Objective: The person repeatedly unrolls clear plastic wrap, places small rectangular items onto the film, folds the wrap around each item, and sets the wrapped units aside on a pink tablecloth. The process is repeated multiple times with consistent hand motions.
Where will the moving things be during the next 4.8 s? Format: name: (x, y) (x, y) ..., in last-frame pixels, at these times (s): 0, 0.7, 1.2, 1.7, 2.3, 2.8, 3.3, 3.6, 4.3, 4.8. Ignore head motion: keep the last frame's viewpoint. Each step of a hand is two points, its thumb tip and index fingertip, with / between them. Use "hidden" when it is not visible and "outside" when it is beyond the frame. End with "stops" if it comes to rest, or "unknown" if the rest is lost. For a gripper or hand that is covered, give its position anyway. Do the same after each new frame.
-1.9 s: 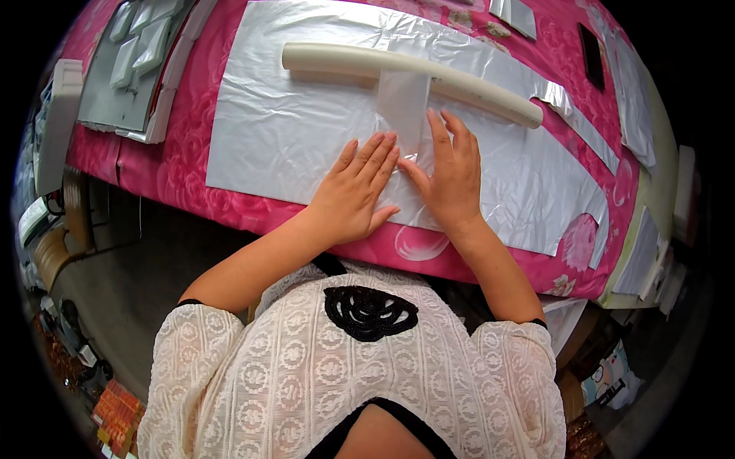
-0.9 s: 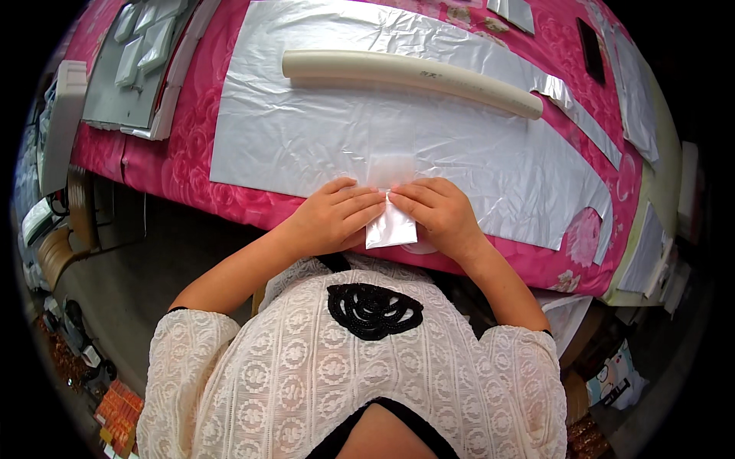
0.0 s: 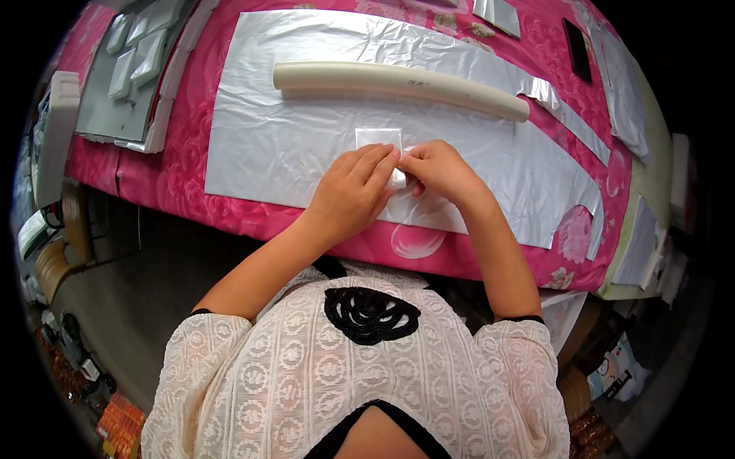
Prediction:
cream plastic pipe: (404, 83) (404, 83) (404, 83) (404, 83) (409, 123) (464, 154) (501, 164) (508, 167) stops
translucent white plastic bag: (380, 157) (386, 159) (452, 74) (495, 22) (516, 19) stops
translucent white plastic bag: hidden hidden hidden hidden (454, 118) (461, 137) (446, 134) (467, 114) (412, 135) (470, 146)
left hand: (389, 190)/(392, 141) (392, 207)/(368, 135) (297, 252)/(302, 250) (318, 229)/(324, 203) (363, 204)/(375, 150) (459, 205)/(473, 136) (499, 208)/(512, 154) (431, 78)/(438, 80) (232, 108)/(230, 92) (442, 171)/(442, 169)
right hand: (395, 159)/(406, 180) (388, 171)/(397, 136) (288, 255)/(275, 225) (508, 25)/(504, 25) (438, 180)/(451, 142) (547, 197)/(569, 189) (630, 164)/(628, 161) (436, 131)/(441, 103) (588, 214)/(590, 211) (450, 212)/(464, 201)

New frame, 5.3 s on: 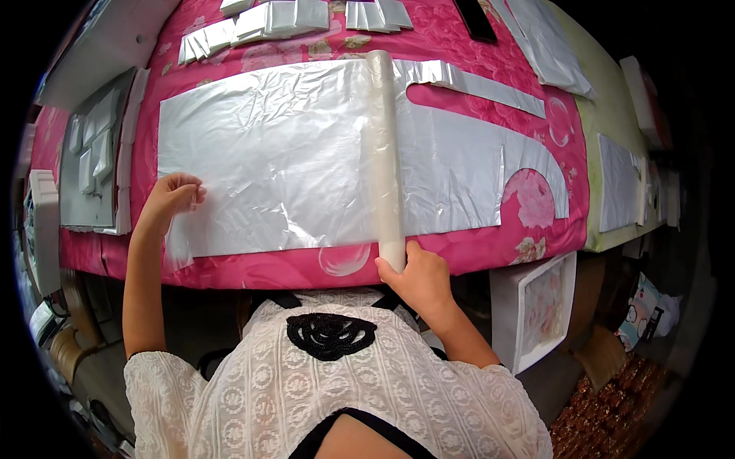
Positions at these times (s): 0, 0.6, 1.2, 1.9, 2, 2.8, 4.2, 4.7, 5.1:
cream plastic pipe: (387, 161) (400, 171) (382, 169) (208, 195) (193, 199) (237, 173) (369, 93) (320, 117) (305, 203)
translucent white plastic bag: (287, 161) (289, 161) (289, 157) (201, 179) (193, 186) (227, 155) (380, 70) (330, 97) (316, 185)
left hand: (194, 188)/(197, 186) (368, 190)/(375, 151) (342, 206)/(331, 154) (209, 285)/(183, 258) (214, 285)/(179, 261) (229, 301)/(265, 266) (355, 145)/(352, 156) (291, 189)/(296, 188) (279, 269)/(277, 271)
right hand: (377, 263)/(406, 260) (395, 269)/(417, 266) (395, 222)/(383, 164) (206, 202)/(183, 182) (184, 205)/(167, 188) (203, 128)/(221, 108) (443, 26)/(427, 25) (459, 12)/(470, 5) (371, 114)/(374, 116)

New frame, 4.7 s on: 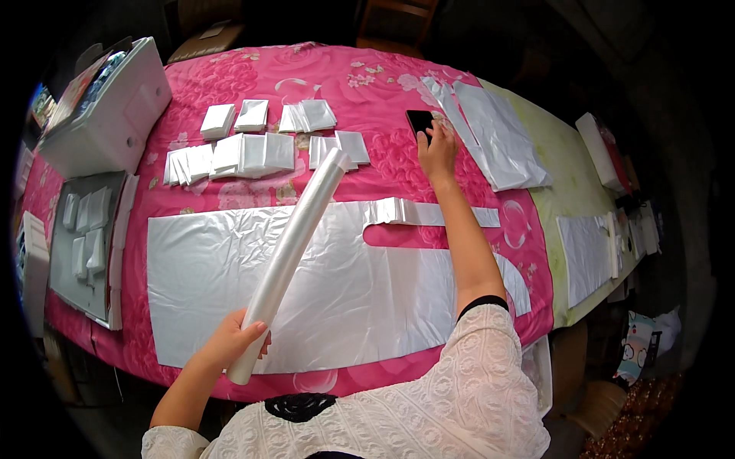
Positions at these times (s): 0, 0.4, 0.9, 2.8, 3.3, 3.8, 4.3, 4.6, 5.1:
cream plastic pipe: (291, 256) (281, 328) (275, 346) (286, 305) (287, 315) (327, 314) (288, 228) (282, 248) (282, 248)
translucent white plastic bag: (299, 241) (289, 319) (283, 338) (295, 269) (293, 278) (289, 282) (289, 293) (289, 308) (292, 343)
left hand: (268, 324)/(272, 319) (260, 385)/(259, 385) (253, 401)/(254, 404) (300, 389)/(306, 343) (309, 394)/(308, 347) (314, 396)/(308, 350) (312, 403)/(313, 369) (295, 397)/(295, 385) (283, 374)/(283, 340)
right hand: (416, 136)/(427, 124) (334, 258)/(338, 256) (321, 286)/(316, 270) (312, 213)/(316, 197) (302, 328)/(289, 306) (357, 323)/(343, 300) (308, 234)/(291, 215) (316, 310)/(287, 297) (306, 336)/(289, 327)

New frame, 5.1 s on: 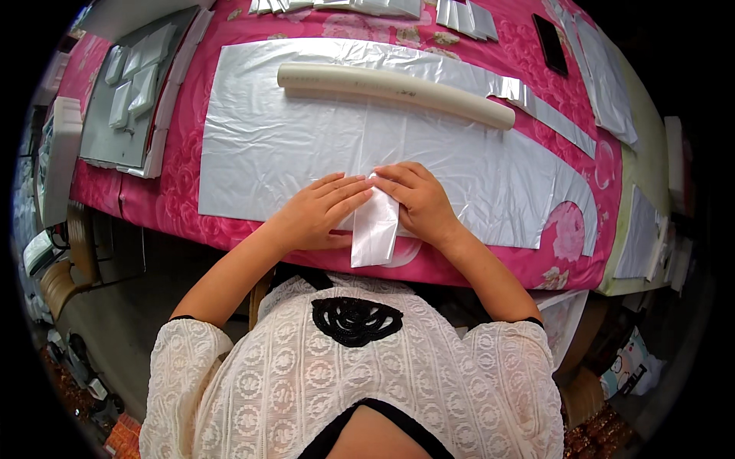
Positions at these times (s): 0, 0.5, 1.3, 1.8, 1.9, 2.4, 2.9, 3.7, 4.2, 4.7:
translucent white plastic bag: (377, 201) (385, 144) (388, 135) (379, 203) (379, 202) (381, 165) (390, 165) (417, 90) (433, 47) (486, 24)
left hand: (353, 237)/(370, 194) (364, 172)/(365, 142) (371, 184)/(377, 162) (364, 244)/(373, 208) (360, 241)/(374, 203) (356, 166)/(346, 131) (407, 209)/(389, 139) (283, 262)/(292, 260) (315, 226)/(310, 185) (320, 222)/(323, 186)
right hand: (393, 197)/(378, 180) (399, 172)/(396, 170) (406, 158)/(393, 137) (397, 216)/(385, 206) (396, 216)/(385, 204) (397, 170)/(401, 187) (398, 175)/(403, 188) (281, 252)/(275, 208) (450, 56)/(449, 54) (471, 56)/(481, 47)

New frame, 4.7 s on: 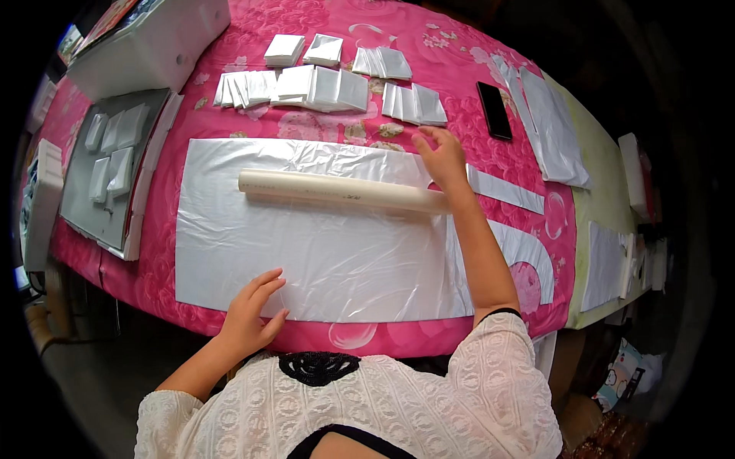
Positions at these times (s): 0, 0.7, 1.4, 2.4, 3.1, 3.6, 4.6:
cream plastic pipe: (348, 190) (380, 261) (402, 264) (409, 264) stops
translucent white plastic bag: (342, 235) (381, 237) (381, 249) (324, 235) (338, 230) (349, 227) (320, 220)
left hand: (286, 312)/(285, 281) (388, 305)/(394, 255) (381, 280)/(382, 279) (272, 224)/(290, 200) (388, 275)/(392, 235) stops
right hand: (417, 142)/(426, 129) (512, 251)/(521, 236) (384, 318)/(394, 297) (397, 351)/(412, 352) (408, 198)/(413, 220) (555, 176)/(542, 161) (216, 212)/(212, 179)

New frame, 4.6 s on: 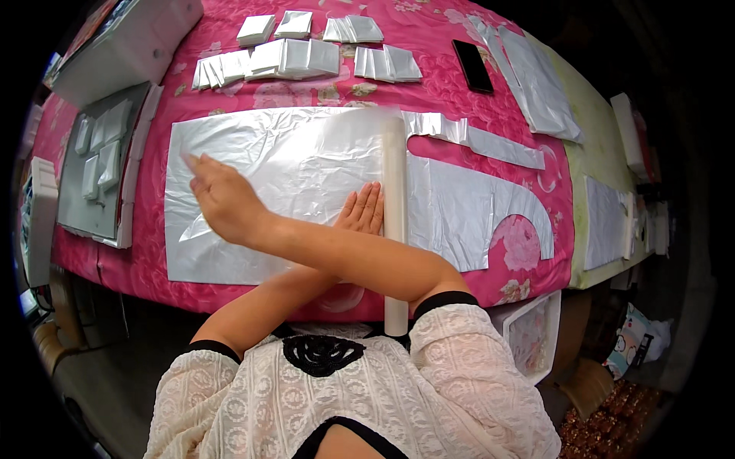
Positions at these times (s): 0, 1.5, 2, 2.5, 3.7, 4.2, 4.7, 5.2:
cream plastic pipe: (395, 218) (233, 225) (194, 231) (238, 220) (268, 264) (304, 301) (326, 226) (324, 236)
translucent white plastic bag: (299, 184) (227, 215) (186, 214) (230, 203) (276, 235) (337, 185) (323, 186) (315, 190)
left hand: (377, 235)/(379, 195) (194, 314)/(181, 282) (210, 321)/(209, 295) (222, 335)/(261, 312) (232, 329)/(267, 335) (239, 340)/(237, 317) (313, 306)/(322, 259) (330, 321)/(325, 267)
right hand: (195, 182)/(191, 153) (230, 233)/(208, 207) (174, 185)/(190, 150) (221, 163)/(231, 145) (315, 152)/(320, 158) (376, 107)/(375, 110) (350, 117)/(353, 121) (326, 247)/(316, 217)

